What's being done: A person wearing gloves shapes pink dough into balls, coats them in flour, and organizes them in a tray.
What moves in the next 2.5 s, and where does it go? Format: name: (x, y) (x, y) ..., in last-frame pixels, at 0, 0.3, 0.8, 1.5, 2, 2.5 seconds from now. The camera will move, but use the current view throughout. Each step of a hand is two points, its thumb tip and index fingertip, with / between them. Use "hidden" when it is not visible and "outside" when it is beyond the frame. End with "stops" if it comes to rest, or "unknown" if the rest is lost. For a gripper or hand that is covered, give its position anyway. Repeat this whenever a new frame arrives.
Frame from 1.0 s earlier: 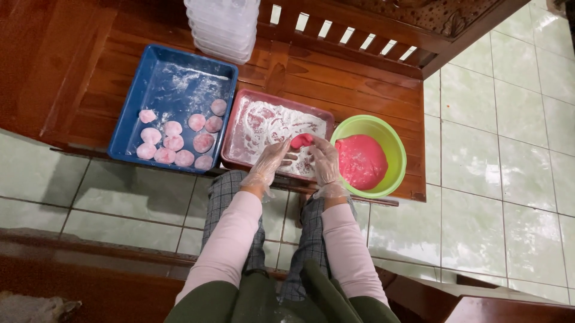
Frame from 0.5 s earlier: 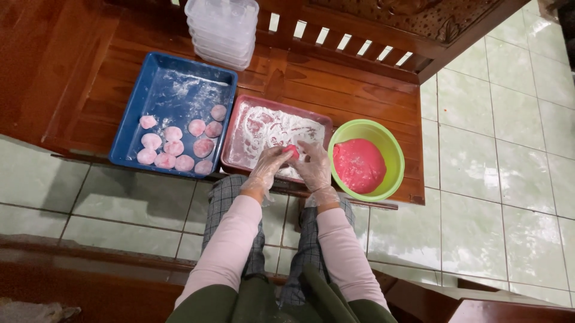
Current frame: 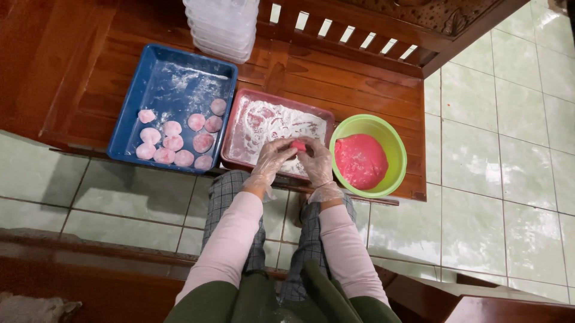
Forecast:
left hand: (300, 149)/(297, 138) (295, 147)/(296, 146) (290, 143)/(293, 145) (293, 142)/(287, 140) (301, 145)/(299, 145) (297, 148)/(299, 150)
right hand: (296, 151)/(298, 136) (294, 148)/(297, 140) (320, 139)/(325, 146) (294, 150)/(290, 138) (291, 147)/(291, 141) (308, 140)/(309, 146)

